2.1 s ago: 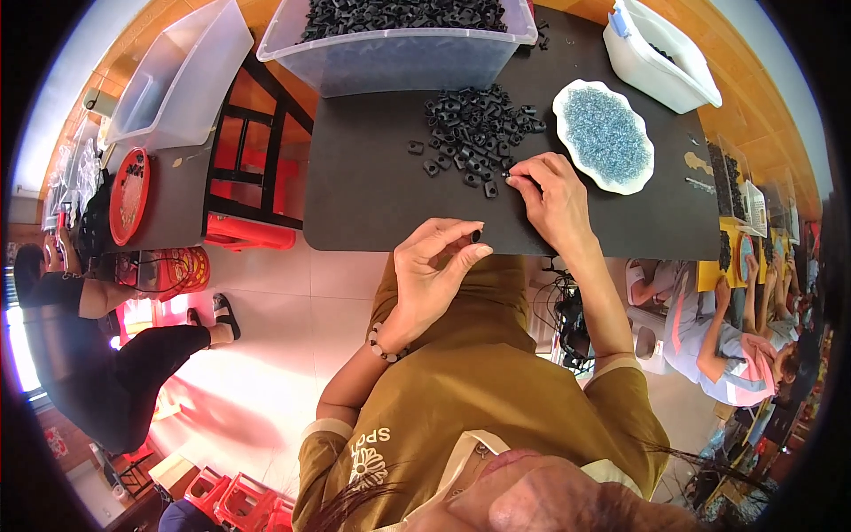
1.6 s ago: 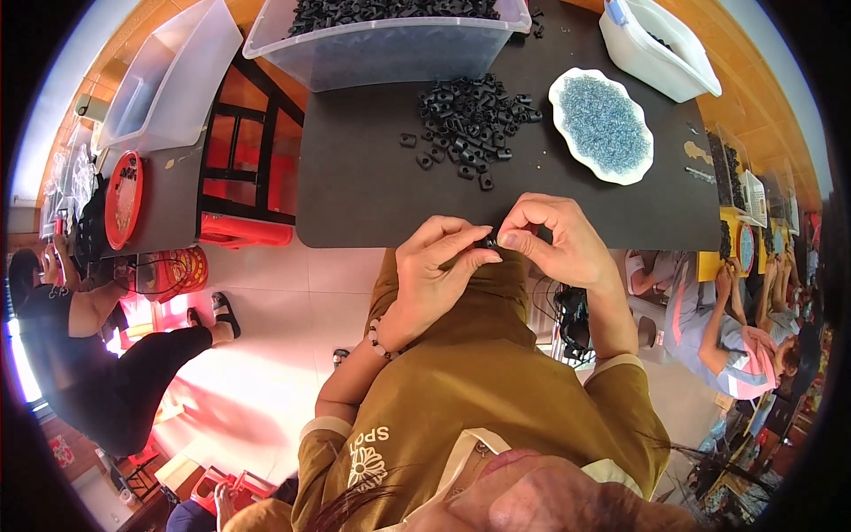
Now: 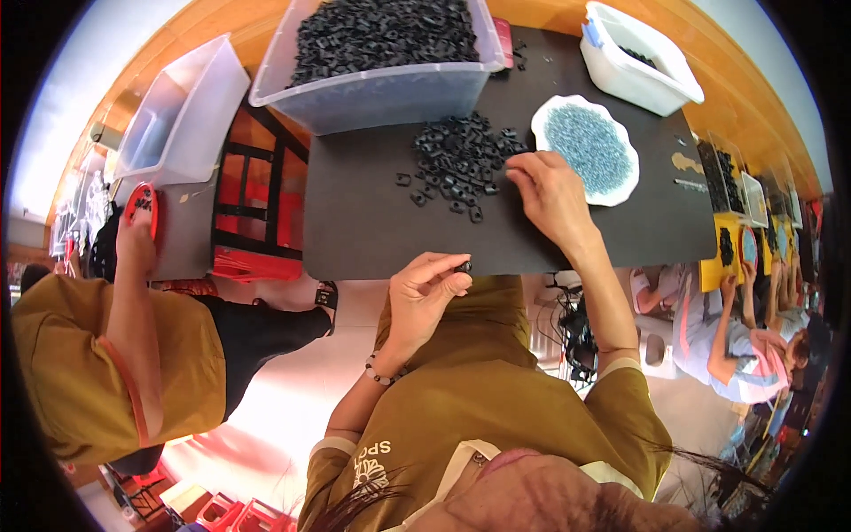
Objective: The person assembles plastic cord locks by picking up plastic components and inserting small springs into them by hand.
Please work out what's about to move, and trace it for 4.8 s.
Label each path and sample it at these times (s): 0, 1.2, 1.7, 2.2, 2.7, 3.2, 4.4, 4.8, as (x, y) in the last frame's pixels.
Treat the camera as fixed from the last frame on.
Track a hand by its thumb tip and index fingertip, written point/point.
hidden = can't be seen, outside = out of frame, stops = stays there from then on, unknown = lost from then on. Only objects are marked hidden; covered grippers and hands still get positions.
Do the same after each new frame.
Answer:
black cord lock plunger: (464, 266) (458, 262) (469, 271) (477, 278) (476, 278) hidden (472, 272) (480, 281)
black cord lock housing: hidden (486, 231) (486, 261) (489, 274) (487, 274) (483, 284) (484, 269) (490, 278)
left hand: (466, 277)/(466, 255) (464, 275)/(465, 254) (475, 284)/(473, 258) (482, 288)/(480, 264) (483, 287)/(480, 262) (479, 290)/(482, 268) (480, 277)/(475, 255) (486, 291)/(483, 267)
right hand: (516, 174)/(515, 166) (498, 221)/(488, 209) (496, 254)/(488, 247) (495, 274)/(496, 270) (495, 273)/(497, 269) (486, 284)/(495, 282) (496, 256)/(468, 266) (503, 263)/(471, 276)

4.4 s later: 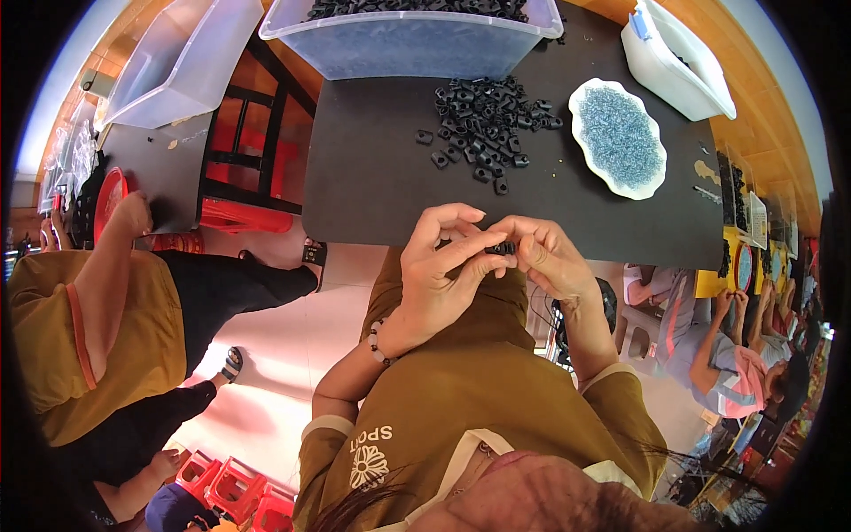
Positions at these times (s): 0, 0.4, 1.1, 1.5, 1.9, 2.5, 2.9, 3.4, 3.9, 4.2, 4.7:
black cord lock plunger: hidden hidden hidden hidden hidden (553, 125) (504, 198) (489, 230) (486, 236) (482, 239) (477, 236)
thin black plastic scrap: hidden hidden hidden hidden hidden hidden hidden hidden hidden (562, 79) (572, 36)
left hand: (500, 255)/(500, 231) (503, 271)/(506, 245) (494, 257)/(494, 238) (506, 247)/(507, 221) (487, 234)/(490, 224) (489, 238)/(491, 230) (498, 213)/(493, 193) (485, 220)/(491, 217) (483, 226)/(488, 223) (480, 229)/(486, 223) (473, 229)/(480, 224)
right hand: (525, 236)/(488, 242) (528, 244)/(488, 252) (529, 244)/(508, 252) (545, 197)/(550, 201) (643, 56)/(641, 52) (560, 131)/(560, 118) (522, 205)/(524, 189) (564, 140)/(567, 126) (547, 126)/(555, 119) (575, 94)/(579, 95) (580, 39)/(586, 42)

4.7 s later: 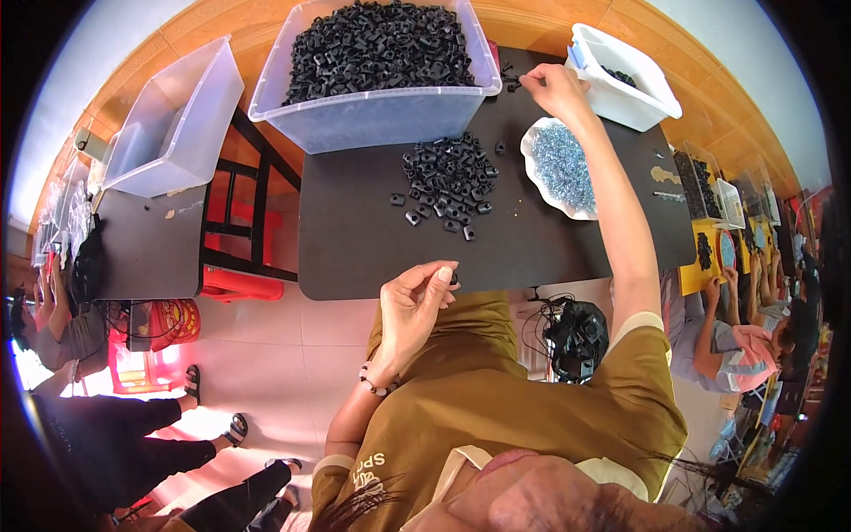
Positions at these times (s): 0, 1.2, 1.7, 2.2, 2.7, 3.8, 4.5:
black cord lock plunger: (453, 278) (458, 277) (476, 277) (471, 289) (470, 293) (464, 297) (453, 288)
small metal spring: hidden (586, 162) (517, 245) (477, 287) (475, 292) hidden (458, 288)
left hand: (449, 272)/(455, 267) (451, 281)/(456, 265) (471, 283)/(475, 264) (471, 296)/(472, 277) (470, 300)/(472, 283) (471, 305)/(470, 288) (452, 296)/(455, 281)
right hand: (525, 82)/(531, 83) (591, 160)/(593, 159) (530, 245)/(531, 250) (489, 288)/(498, 287) (486, 294)/(501, 291) (477, 300)/(491, 295) (493, 181)/(504, 183)

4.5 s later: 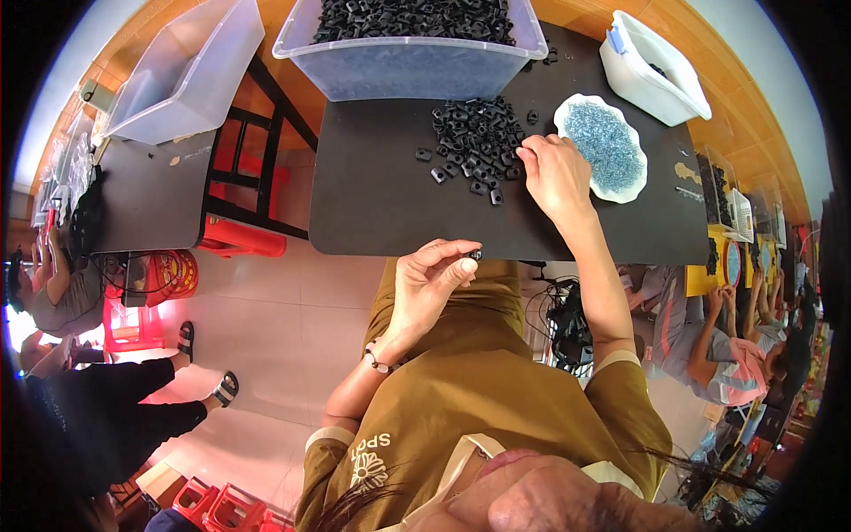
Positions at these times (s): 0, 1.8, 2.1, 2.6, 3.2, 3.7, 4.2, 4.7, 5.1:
black cord lock plunger: (475, 254) (491, 271) (492, 270) (493, 269) (488, 259) (499, 266) (490, 260) hidden hidden
black cord lock housing: (520, 149) (500, 269) (492, 268) (502, 268) (501, 256) (510, 265) (501, 258) hidden hidden
left hand: (474, 262)/(478, 247) (486, 276)/(494, 258) (478, 272)/(487, 258) (488, 273)/(493, 257) (493, 266)/(493, 247) (502, 276)/(504, 252) (493, 267)/(495, 248) (483, 241)/(487, 228) (471, 237)/(479, 228)
right hand: (524, 150)/(533, 153) (500, 271)/(512, 270) (493, 266)/(505, 268) (503, 268)/(515, 269) (511, 252)/(506, 255) (528, 258)/(488, 261) (518, 250)/(483, 256) (568, 165)/(564, 167) (657, 43)/(659, 45)

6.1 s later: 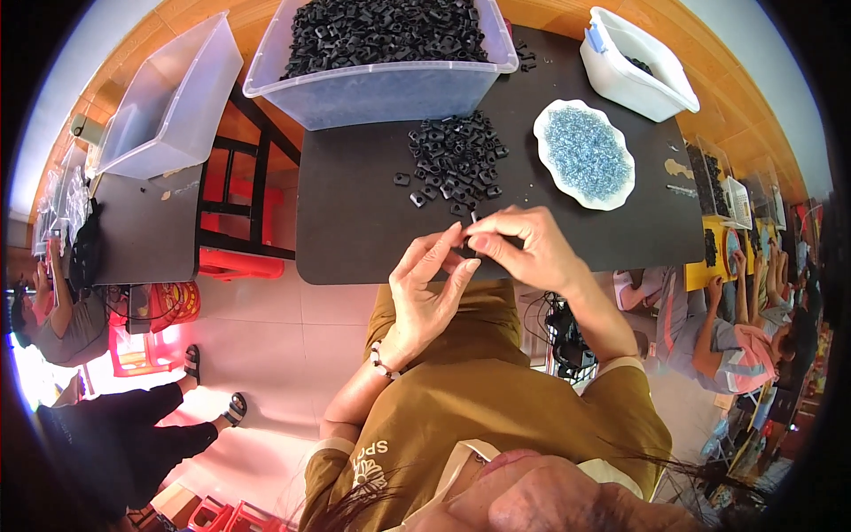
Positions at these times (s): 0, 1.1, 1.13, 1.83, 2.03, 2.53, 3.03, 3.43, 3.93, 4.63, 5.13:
black cord lock plunger: (467, 246) (467, 250) (468, 250) (464, 247) (463, 248) (455, 250) (452, 250) (464, 252) (454, 257) (464, 254) (485, 255)
thin black plastic scrap: hidden hidden hidden hidden hidden (534, 101) (537, 50) hidden hidden hidden hidden
small metal spring: hidden hidden hidden hidden hidden hidden hidden hidden hidden (591, 137) (500, 247)
left hand: (467, 257)/(462, 229) (462, 256)/(463, 242) (462, 257)/(464, 243) (462, 254)/(465, 241) (462, 255)/(464, 241) (455, 255)/(457, 243) (451, 255)/(453, 244) (462, 257)/(463, 246) (450, 261)/(451, 247) (457, 262)/(459, 244) (469, 254)/(487, 243)
right hand: (475, 238)/(471, 232) (462, 182)/(465, 170) (459, 180)/(462, 168) (459, 157)/(448, 145) (455, 160)/(444, 147) (546, 95)/(544, 90) (542, 50)/(543, 48) (587, 129)/(586, 124) (568, 148)/(566, 134) (595, 138)/(600, 138) (504, 249)/(512, 239)

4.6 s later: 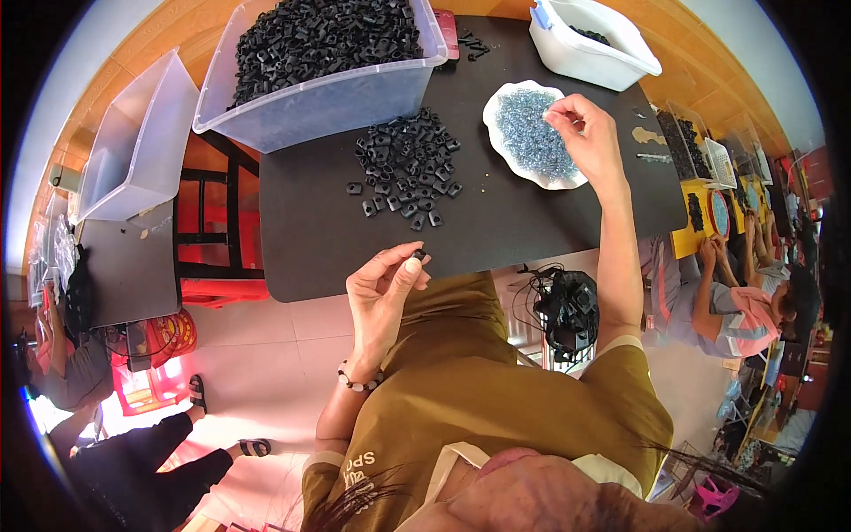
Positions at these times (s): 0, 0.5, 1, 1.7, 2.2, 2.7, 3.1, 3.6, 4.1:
black cord lock plunger: (419, 254) (441, 252) (428, 264) (417, 268) (412, 265) (419, 269) (428, 280) (432, 279) (437, 278)
small metal spring: (545, 116) (455, 243) (439, 253) (421, 266) (415, 263) (423, 267) hidden hidden hidden
black cord lock housing: hidden hidden hidden hidden (446, 165) (436, 256) (435, 278) (435, 295) (448, 276)
left hand: (416, 263)/(418, 244) (425, 253)/(445, 240) (416, 259)/(434, 247) (413, 276)/(419, 258) (411, 273)/(416, 256) (420, 279)/(422, 254) (428, 288)/(429, 267) (418, 296)/(430, 284) (439, 283)/(436, 263)
right hand: (549, 116)/(555, 115) (459, 243)/(467, 232) (443, 271)/(435, 260) (469, 176)/(470, 171) (449, 168)/(454, 165) (441, 258)/(439, 248) (440, 279)/(442, 274) (436, 292)/(447, 290) (453, 266)/(427, 269)

